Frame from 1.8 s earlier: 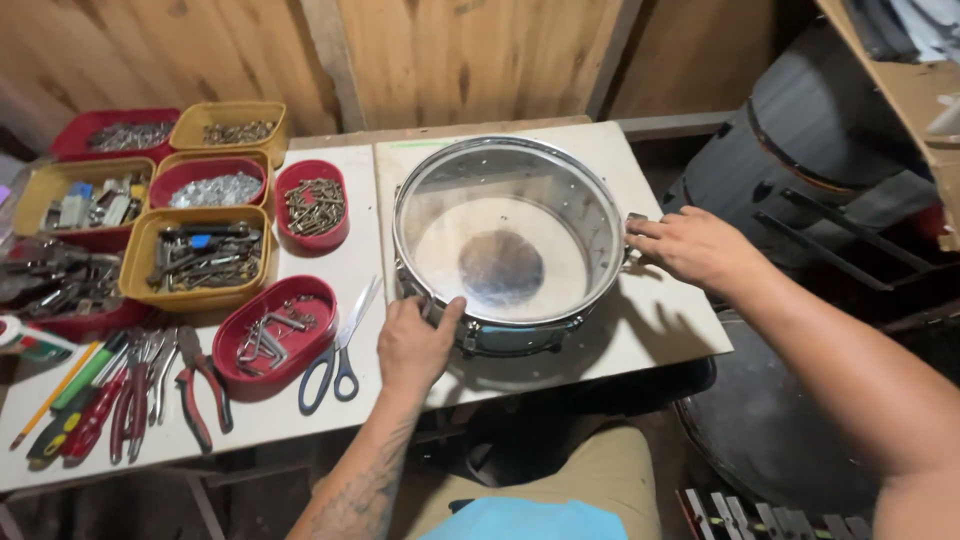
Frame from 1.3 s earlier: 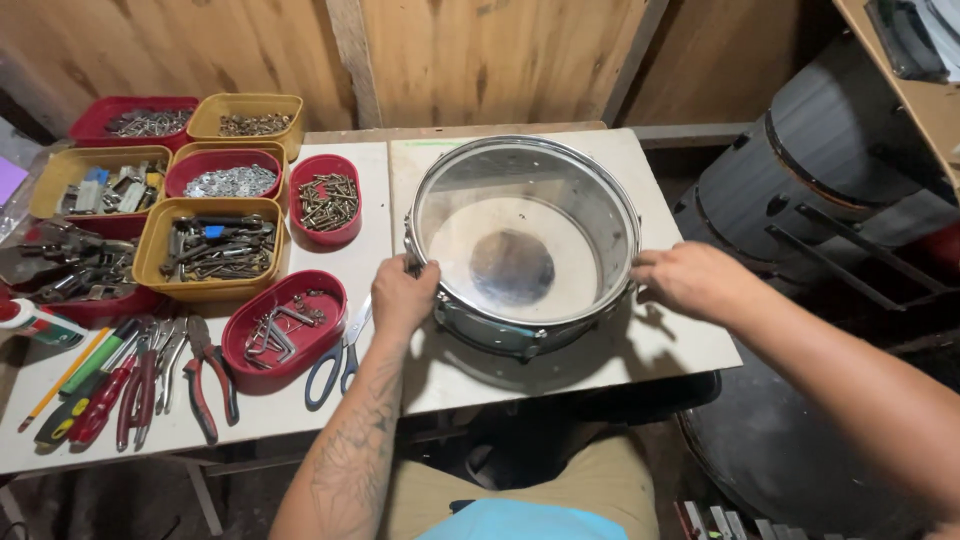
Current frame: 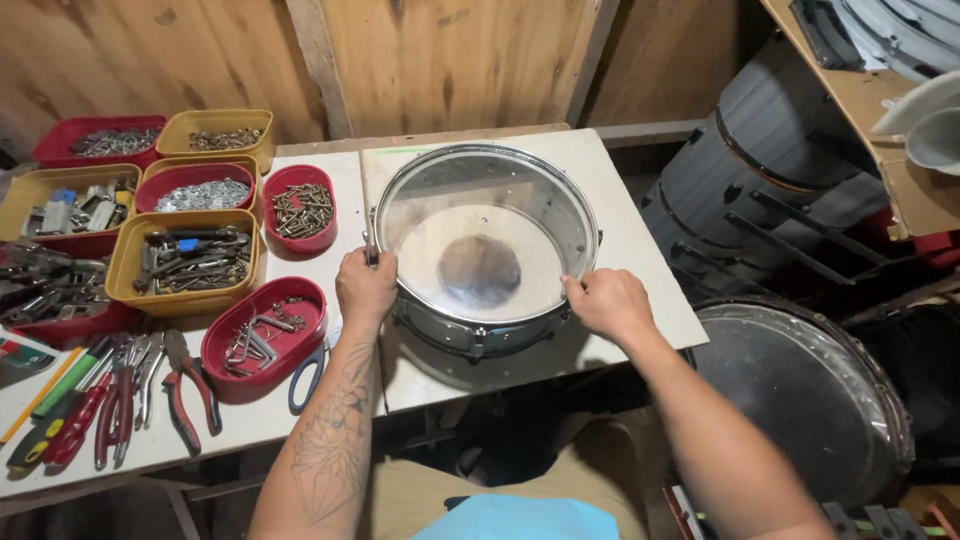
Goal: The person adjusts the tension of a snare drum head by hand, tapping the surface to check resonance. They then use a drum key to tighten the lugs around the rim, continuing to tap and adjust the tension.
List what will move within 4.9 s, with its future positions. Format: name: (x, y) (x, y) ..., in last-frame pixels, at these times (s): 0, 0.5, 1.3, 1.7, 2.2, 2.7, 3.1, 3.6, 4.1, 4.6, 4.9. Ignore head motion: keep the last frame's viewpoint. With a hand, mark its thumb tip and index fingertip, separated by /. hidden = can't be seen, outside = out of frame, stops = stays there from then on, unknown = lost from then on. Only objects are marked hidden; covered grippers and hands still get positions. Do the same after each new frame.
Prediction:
snare drum with clear head: (486, 247) (481, 263) (487, 262) (489, 263) (485, 262) (486, 264) (494, 251) (512, 267) (505, 295) (516, 283) (522, 278)
T-shaped metal drum key: hidden (537, 341) hidden hidden (529, 339) (619, 309) (666, 336) (688, 328) (665, 267) (661, 245) (664, 251)
slim metal wrench: (370, 240) (353, 236) (359, 232) (361, 231) (336, 254) (382, 315) (369, 262) (399, 210) (447, 191) (516, 307) (557, 415)
left hand: (385, 256)/(380, 261) (369, 240)/(367, 243) (373, 238)/(368, 245) (373, 235)/(367, 246) (359, 247)/(353, 261) (423, 316)/(386, 310) (403, 276)/(383, 260) (411, 234)/(413, 213) (440, 204)/(455, 196) (500, 316)/(497, 287) (544, 381)/(532, 389)
right hand: (565, 285)/(587, 307) (534, 345)/(557, 359) (548, 341)/(540, 334) (521, 340)/(555, 350) (526, 347)/(554, 349) (627, 318)/(626, 319) (679, 346)/(679, 342) (696, 336)/(698, 331) (668, 275)/(667, 273) (667, 253)/(661, 250) (672, 259)/(665, 261)

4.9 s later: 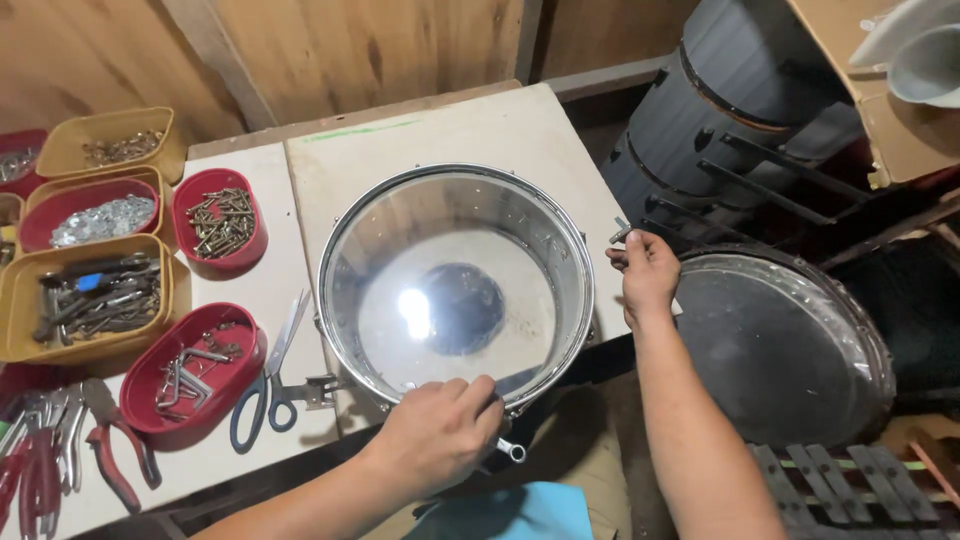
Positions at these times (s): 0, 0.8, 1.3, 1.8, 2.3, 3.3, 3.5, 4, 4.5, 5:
snare drum with clear head: (454, 291) (428, 292) (419, 289) (419, 289) (419, 289) (419, 289) (419, 289) (419, 289) (417, 282) (411, 270)
T-shaped metal drum key: (621, 231) (564, 195) (508, 170) (502, 171) (494, 176) (511, 171) (510, 171) (509, 172) (503, 172) (502, 163)
slim metal wrench: (506, 447) (445, 441) (360, 444) (371, 404) (475, 318) (556, 199) (554, 197) (525, 184) (494, 203) (446, 175)
left hand: (489, 409)/(476, 419) (418, 416)/(417, 424) (372, 444)/(355, 412) (364, 427)/(368, 388) (471, 349)/(480, 349) (462, 372)/(442, 337) (463, 373)/(443, 339) (462, 373)/(445, 340) (491, 387)/(466, 380) (480, 367)/(485, 361)
right hand: (635, 233)/(628, 234) (577, 192)/(573, 192) (523, 168)/(520, 167) (528, 171)/(530, 146) (471, 333)/(469, 323) (536, 183)/(548, 203) (533, 180)/(545, 199) (519, 200)/(533, 172) (475, 242)/(475, 217) (436, 196)/(444, 185)

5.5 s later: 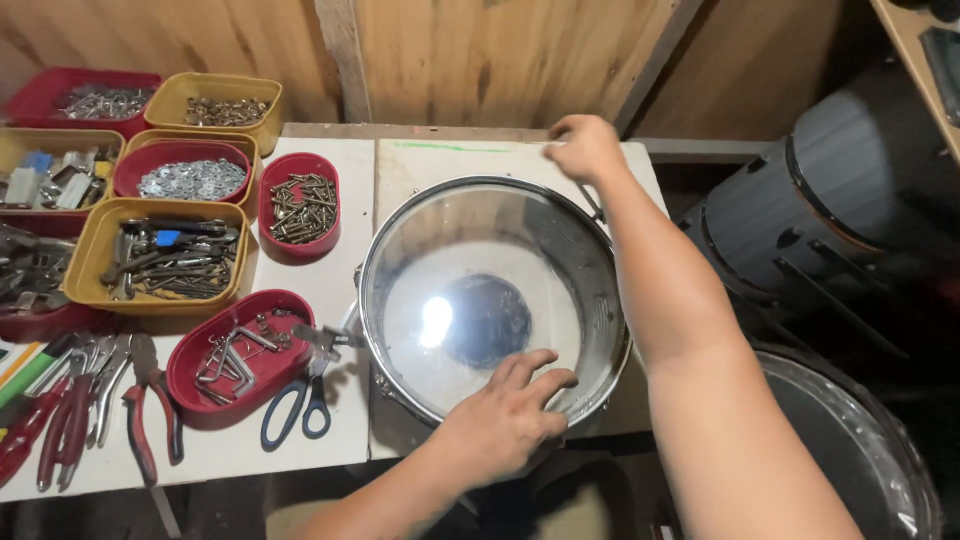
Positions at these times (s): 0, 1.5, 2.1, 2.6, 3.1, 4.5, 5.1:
T-shaped metal drum key: (598, 216) (614, 227) (642, 263) (647, 261) (651, 260) (650, 263) (652, 270)
slim metal wrench: (582, 186) (650, 252) (655, 298) (563, 244) (647, 232) (696, 286) (658, 305)
left hand: (544, 426)/(549, 427) (589, 431)/(570, 439) (561, 452)/(526, 437) (567, 451)/(524, 441) (565, 448)/(516, 435) (565, 445)/(524, 425) (563, 443)/(528, 426)
right hand: (544, 152)/(550, 140) (672, 278)/(675, 264) (691, 351)/(655, 324) (556, 259)/(561, 246) (643, 196)/(637, 197) (726, 306)/(731, 304) (649, 346)/(649, 327)

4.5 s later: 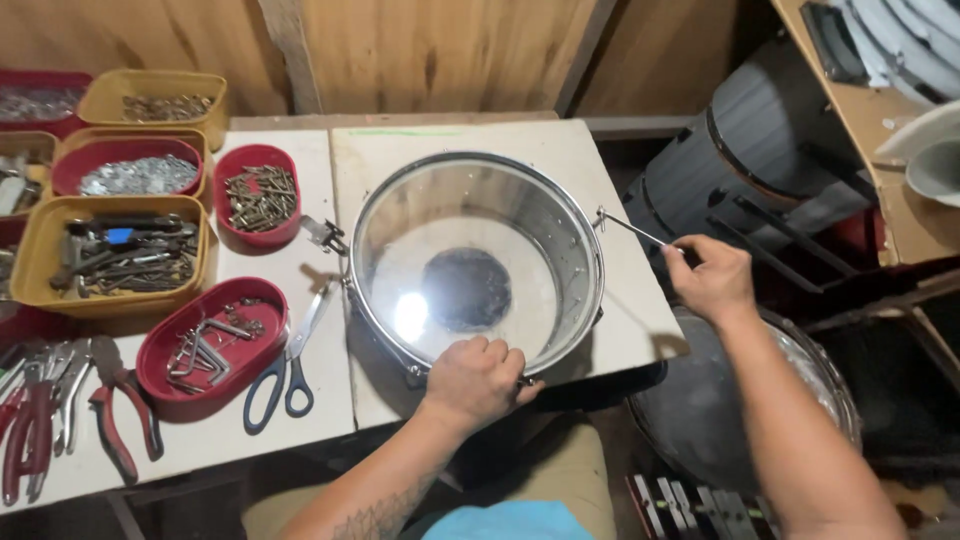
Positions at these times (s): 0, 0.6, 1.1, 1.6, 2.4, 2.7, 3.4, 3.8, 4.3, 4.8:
snare drum with clear head: (475, 272) (477, 269) (478, 270) (478, 262) (481, 269) (479, 267) (464, 236) stops
T-shaped metal drum key: (600, 218) (602, 219) (601, 219) (600, 220) (599, 219) (595, 212) (605, 233) (592, 235) stops
slim metal wrench: (641, 234) (610, 251) (537, 204) (609, 195) (633, 242) (618, 220) (625, 236) (612, 237) (610, 239) (623, 244)
left hand: (542, 381)/(503, 370) (539, 381)/(507, 371) (543, 381)/(508, 371) (542, 379)/(504, 373) (545, 380)/(507, 370) (548, 374)/(510, 365) (556, 320)/(527, 319) (553, 318)/(528, 318) (533, 328)/(496, 305) (405, 327)/(381, 304)
right hand: (667, 248)/(671, 246) (605, 288)/(604, 271) (526, 208)/(536, 200) (625, 156)/(623, 175) (651, 252)/(664, 263) (611, 219)/(619, 215) (610, 240)/(609, 227) (595, 239)/(593, 226) (596, 242)/(595, 226) (631, 257)/(631, 240)

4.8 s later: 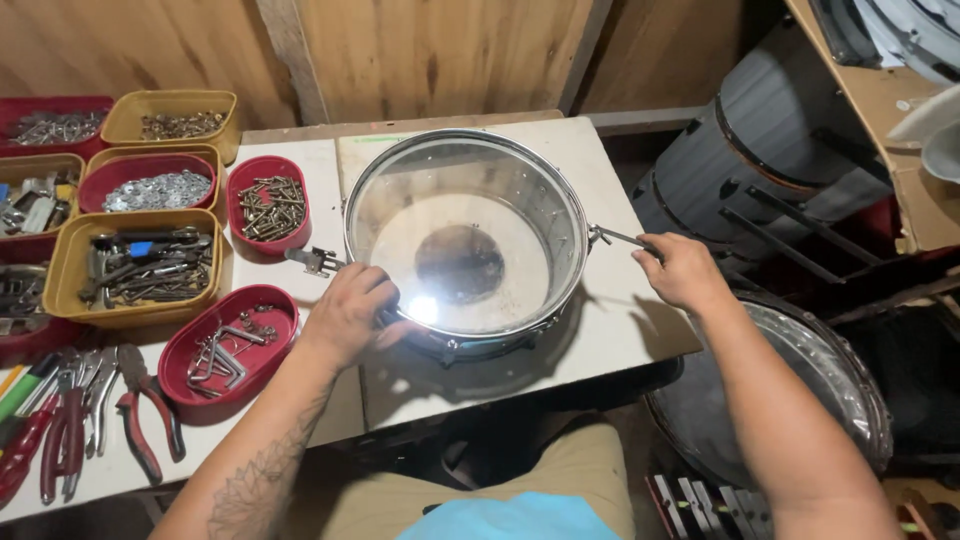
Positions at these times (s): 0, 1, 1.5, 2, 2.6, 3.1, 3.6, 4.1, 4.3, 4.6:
snare drum with clear head: (465, 243) (491, 267) (488, 264) (483, 259) stops
T-shaped metal drum key: (597, 234) (610, 227) (615, 225) (611, 214) stops
slim metal wrench: (629, 240) (568, 188) (641, 203) (633, 248) (594, 189) (648, 214) (611, 241) (607, 178) (626, 187) (647, 212)
left hand: (410, 329)/(386, 307) (504, 379)/(457, 368) (505, 376)/(457, 368) stops
right hand: (637, 253)/(637, 236) (548, 199)/(559, 192) (658, 173)/(665, 180) (629, 276)/(633, 254) (558, 159)/(574, 151) (681, 197)/(686, 216) (598, 273)/(613, 264) (588, 135)/(598, 134) (639, 140)/(642, 144) (688, 199)/(689, 220)

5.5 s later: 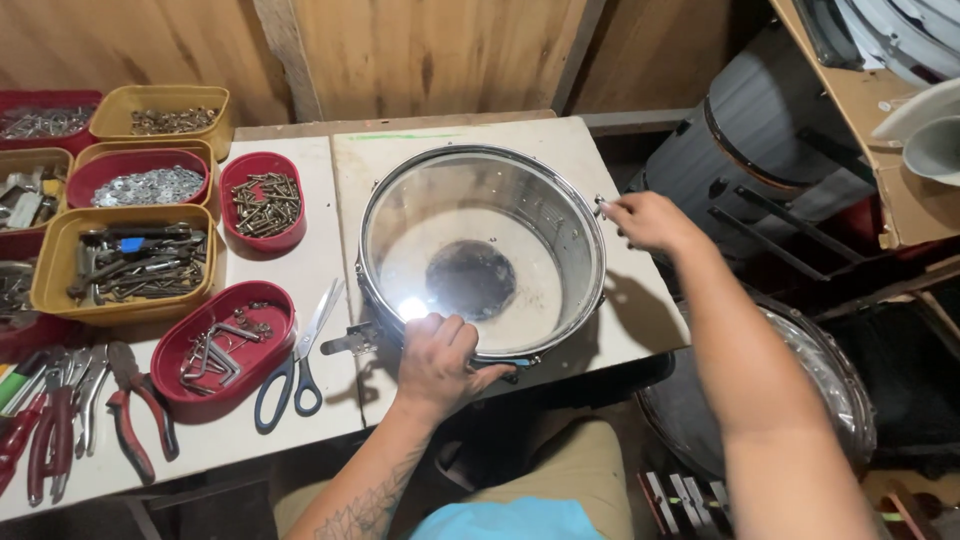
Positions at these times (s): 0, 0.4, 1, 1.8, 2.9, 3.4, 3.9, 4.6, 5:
snare drum with clear head: (482, 256) (481, 255) (482, 247) (485, 247) (473, 238) (473, 242) stops
T-shaped metal drum key: (600, 206) (618, 216) (609, 275) (616, 273) (607, 257) stops
slim metal wrench: (617, 207) (636, 215) (630, 273) (640, 272) (642, 248) (605, 280) (613, 227) (611, 281) (591, 229)
left hand: (512, 364)/(464, 358) (512, 364)/(464, 356) (520, 354)/(472, 348) (527, 354)/(480, 346) (518, 345)/(479, 342) (526, 345)/(486, 343) (525, 346)/(484, 345) (533, 344)/(493, 344) (533, 344)/(491, 346)
right hand: (604, 210)/(609, 219) (620, 221)/(619, 210) (613, 279)/(607, 269) (644, 305)/(643, 270) (669, 232)/(676, 248) (586, 316)/(599, 298) (610, 184)/(615, 179) (602, 323)/(615, 310) (539, 206)/(567, 203)

